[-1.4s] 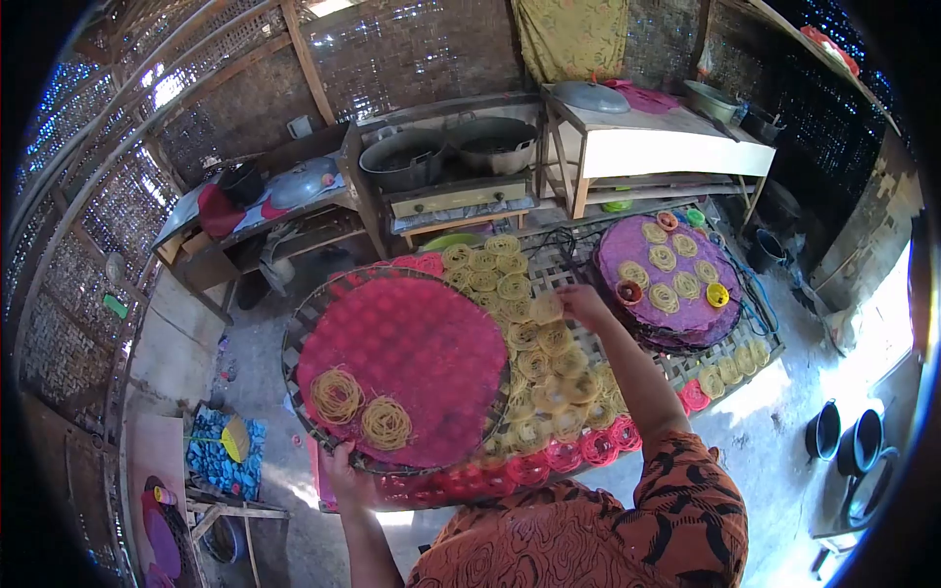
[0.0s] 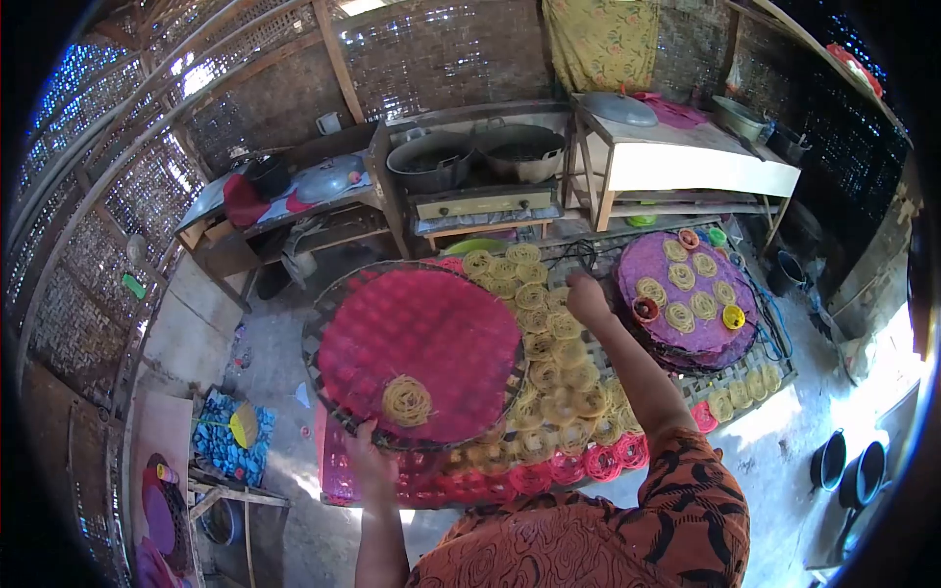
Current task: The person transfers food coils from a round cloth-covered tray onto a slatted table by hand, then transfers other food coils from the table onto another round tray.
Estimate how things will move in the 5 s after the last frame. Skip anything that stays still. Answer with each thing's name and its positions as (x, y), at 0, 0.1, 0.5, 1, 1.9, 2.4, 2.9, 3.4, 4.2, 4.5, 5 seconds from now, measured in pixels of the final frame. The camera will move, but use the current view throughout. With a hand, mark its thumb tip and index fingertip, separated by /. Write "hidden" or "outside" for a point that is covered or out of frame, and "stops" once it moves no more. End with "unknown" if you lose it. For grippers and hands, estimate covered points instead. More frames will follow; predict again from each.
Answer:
round woven tray with pink cloth: (416, 353) (432, 347) (462, 323) (391, 399) (363, 432) (365, 428) (365, 433) (339, 431) (95, 476) (111, 501) (153, 526)
yellow noodle coil: (407, 400) (407, 400) (468, 368) (578, 265) (562, 281) (562, 281) hidden hidden hidden hidden hidden
small red cup: (644, 309) (644, 309) (644, 309) (644, 309) (714, 282) (704, 251) (692, 221) (475, 354) (175, 419) (147, 435) (164, 462)
small yellow cup: (732, 316) (732, 316) (732, 316) (732, 316) hidden hidden hidden hidden (146, 428) (130, 439) hidden
left hand: (371, 422)/(354, 402) (386, 414)/(371, 396) (443, 392)/(429, 374) (335, 468)/(338, 453) (322, 482)/(322, 483) (324, 467)/(328, 464) (308, 491)/(314, 492) (275, 458)/(275, 446) (88, 504)/(86, 503) (114, 531)/(115, 536) (165, 555)/(171, 563)
right hand: (569, 286)/(567, 280) (523, 308)/(521, 299) (459, 384)/(465, 368) (576, 251)/(575, 249) (702, 295)/(707, 277) (695, 224)/(700, 215) (700, 202)/(690, 200) (486, 341)/(476, 315) (172, 414)/(173, 394) (145, 437)/(144, 421) (168, 469)/(161, 456)

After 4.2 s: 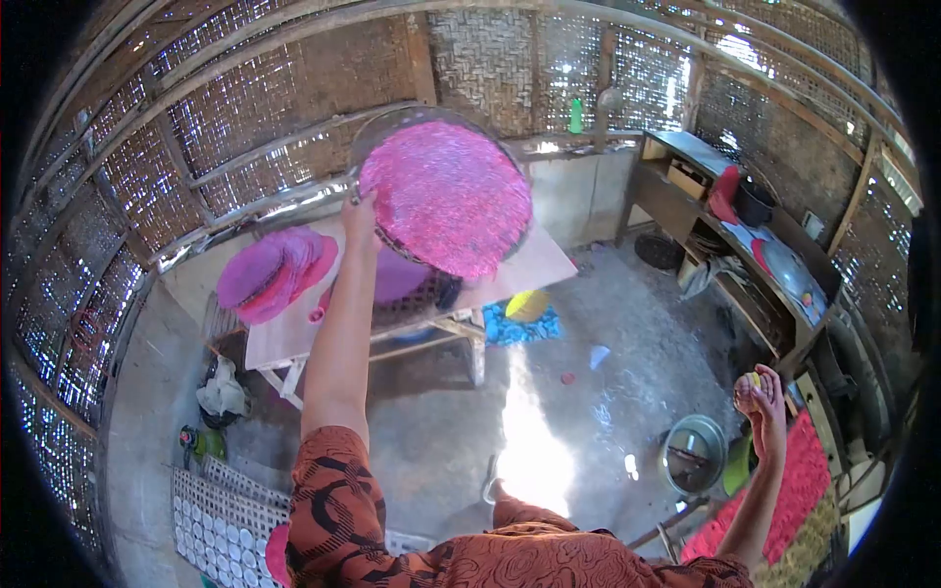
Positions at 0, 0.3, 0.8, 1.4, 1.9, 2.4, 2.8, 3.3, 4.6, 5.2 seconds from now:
round woven tray with pink cloth: (443, 193) (380, 205) (376, 263) hidden hidden hidden hidden hidden hidden hidden
small red cup: (747, 395) (579, 273) (490, 267) hidden hidden hidden hidden hidden hidden hidden
small yellow cup: (754, 382) (568, 249) hidden hidden hidden hidden hidden hidden hidden hidden
left hand: (375, 188)/(369, 181) (337, 223)/(327, 223) (351, 296)/(341, 302) (575, 342)/(577, 326) (798, 564)/(807, 554) unknown
right hand: (755, 392)/(759, 369) (577, 271)/(585, 256) (484, 274)/(490, 257) (544, 531)/(562, 529) unknown

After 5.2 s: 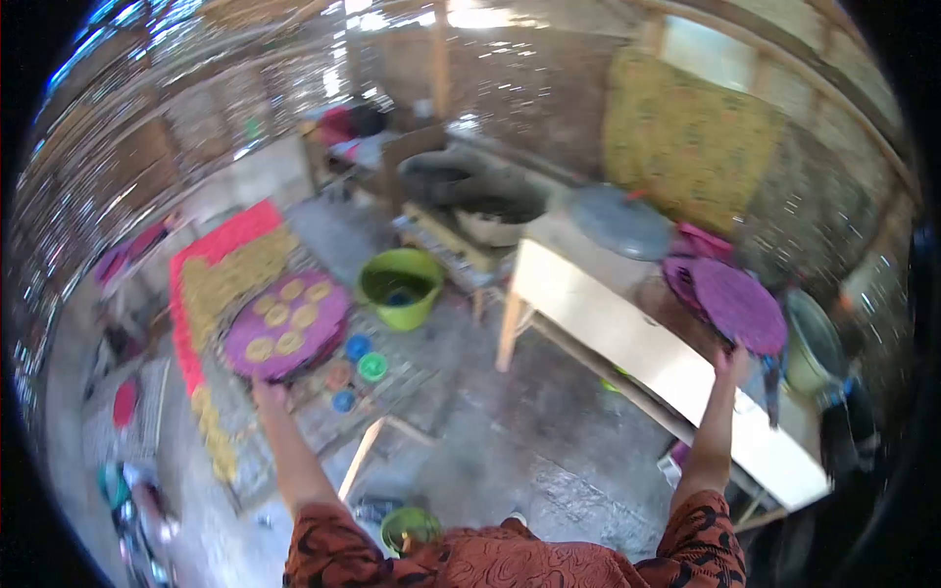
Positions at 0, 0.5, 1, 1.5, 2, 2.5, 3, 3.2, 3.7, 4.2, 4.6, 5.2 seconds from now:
round black wire tray with speckled purple liner: (728, 303) (696, 311) (696, 311) (696, 311) (696, 311) (696, 311) (696, 311) (696, 311) hidden hidden hidden hidden
yellow noodle coil: (290, 343) (290, 343) (290, 343) (290, 343) (290, 343) (290, 343) (290, 343) (290, 343) (285, 345) (238, 332) (241, 304) (224, 432)
yellow noodle coil: (304, 316) (304, 316) (304, 316) (304, 316) (304, 316) (304, 316) (304, 316) (304, 316) (293, 317) (283, 238) hidden hidden
small green cup: (372, 366) (372, 366) (372, 366) (361, 383) (445, 321) (680, 277) (709, 270) (709, 270) hidden hidden hidden hidden
small blue cup: (357, 347) (357, 347) (349, 328) (360, 367) (454, 312) (688, 271) (694, 266) hidden hidden hidden hidden hidden
small grey-blue cup: (343, 398) (343, 398) (343, 398) (366, 396) (437, 341) hidden hidden hidden hidden hidden hidden hidden
small salmon-pink cup: (338, 376) (338, 376) (338, 376) (322, 390) (484, 361) (630, 320) hidden hidden hidden hidden hidden hidden
left hand: (255, 365)/(261, 357) (349, 393)/(324, 380) (336, 390)/(331, 390) (315, 385)/(309, 391) (429, 330)/(428, 333) (618, 337)/(620, 340) (495, 384)/(494, 381) (382, 379)/(380, 376) (300, 345)/(295, 343) (220, 334)/(222, 332) (221, 309)/(220, 307) (209, 435)/(203, 434)
right hand: (738, 335)/(738, 328) (533, 319)/(528, 316) (352, 321)/(355, 318) (364, 364)/(354, 361) (449, 317)/(433, 314) (685, 277)/(682, 275) (571, 299)/(569, 291) (463, 317)/(460, 314) (305, 320)/(304, 320) (284, 230)/(281, 233) (255, 263)/(253, 265) (252, 348)/(247, 345)

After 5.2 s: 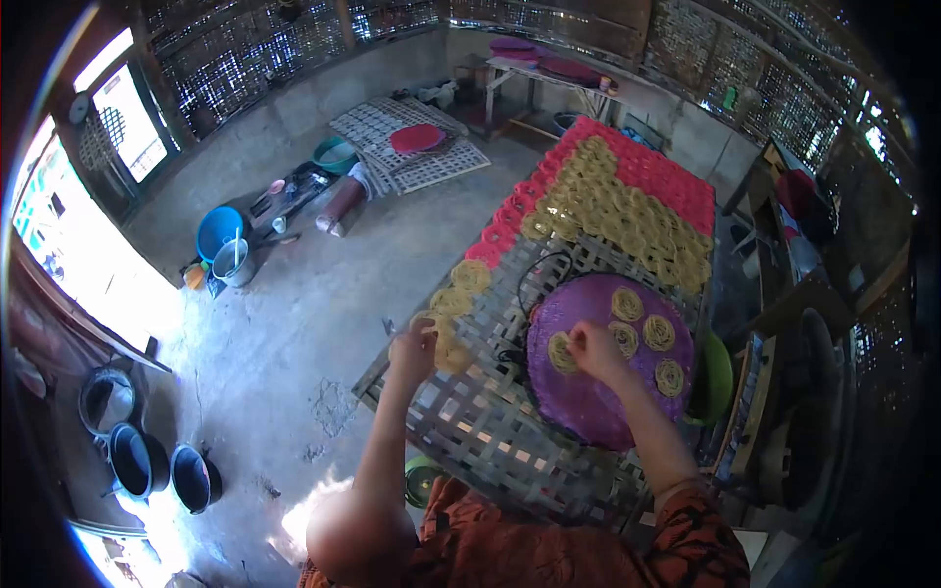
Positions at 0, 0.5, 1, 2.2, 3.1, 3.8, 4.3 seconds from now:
yellow noodle coil: (563, 351) (467, 324) (468, 325) hidden hidden hidden hidden
yellow noodle coil: (659, 332) (659, 332) hidden hidden (660, 329) (644, 308) (514, 278)
left hand: (429, 333)/(427, 322) (423, 343)/(425, 333) (614, 333)/(605, 325) (415, 373)/(415, 362) (363, 369)/(365, 369) stops
right hand: (572, 344)/(572, 334) (482, 316)/(482, 306) (633, 307)/(641, 306) (633, 312)/(637, 306) (666, 321)/(671, 322) (650, 293)/(653, 289) (523, 258)/(521, 253)

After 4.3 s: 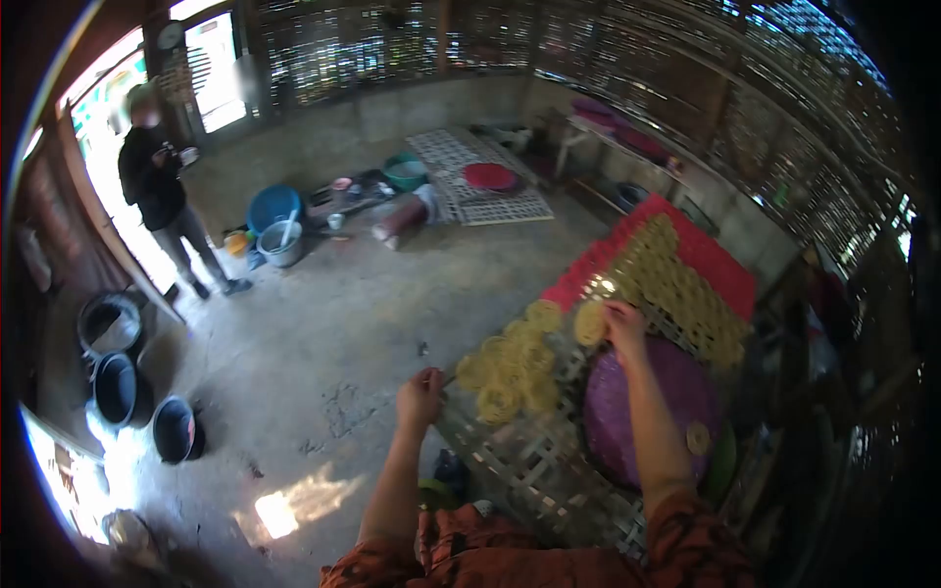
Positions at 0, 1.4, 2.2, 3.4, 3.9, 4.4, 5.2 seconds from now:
round pinkish-purple mesh cloth: (650, 413) (650, 413) (650, 413) (710, 389) (779, 496) hidden hidden
yellow noodle coil: (698, 438) (688, 447) (596, 291) hidden hidden hidden hidden
left hand: (438, 373)/(437, 372) (697, 445)/(700, 427) (599, 284)/(596, 279) (619, 432)/(627, 397) (749, 547)/(776, 511) (685, 570)/(692, 548) outside
right hand: (605, 307)/(601, 303) (710, 448)/(713, 439) (712, 447)/(718, 437) (757, 416)/(751, 418) (818, 551)/(816, 545) unknown

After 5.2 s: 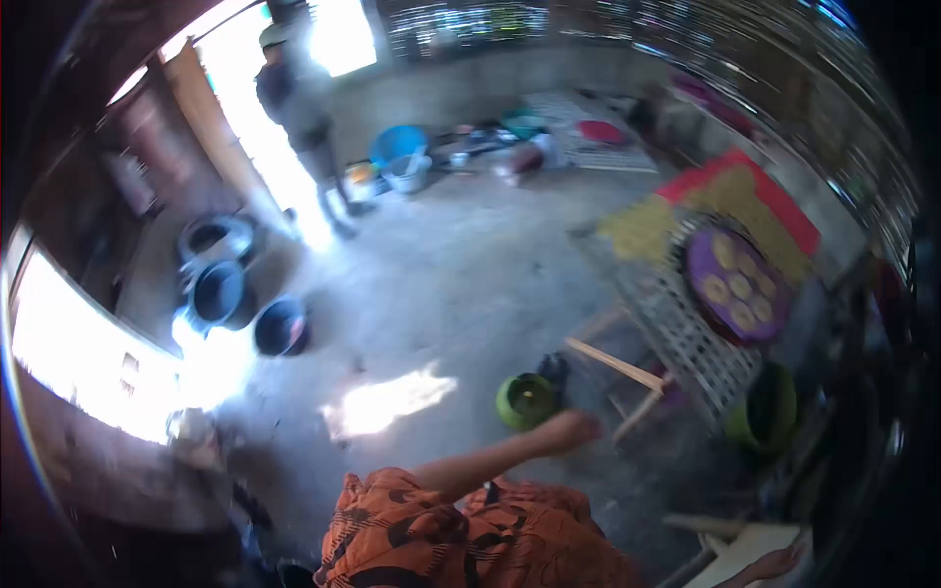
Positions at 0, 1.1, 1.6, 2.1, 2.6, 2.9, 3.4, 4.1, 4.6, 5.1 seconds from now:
round wire tray stack with purple liners: (732, 282) (732, 282) (732, 282) (734, 288) (744, 292) (732, 326) (748, 328) stops
yellow noodle coil: (736, 241) (736, 241) (736, 241) (736, 241) (736, 241) (736, 241) (692, 302) (709, 235) (670, 236) (664, 238)
yellow noodle coil: (733, 258) (733, 258) (733, 258) (733, 258) (733, 258) (733, 258) (733, 258) (733, 258) (694, 297) (687, 279)
left hand: (591, 436)/(592, 430) (559, 230)/(547, 203) (539, 213)/(530, 188) (699, 285)/(683, 268) (713, 283)/(693, 280) (710, 357)/(691, 358) (726, 340)/(714, 331) (724, 337)/(715, 327) (725, 312)/(717, 301) (708, 272)/(703, 274)
right hand: (796, 548)/(802, 549) (751, 314)/(756, 298) (776, 308)/(780, 294) (781, 288)/(782, 295) (782, 280)/(772, 280) (763, 283)/(752, 287) (711, 308)/(706, 296) (724, 222)/(717, 219) (687, 220)/(680, 219) (683, 220)/(677, 220)

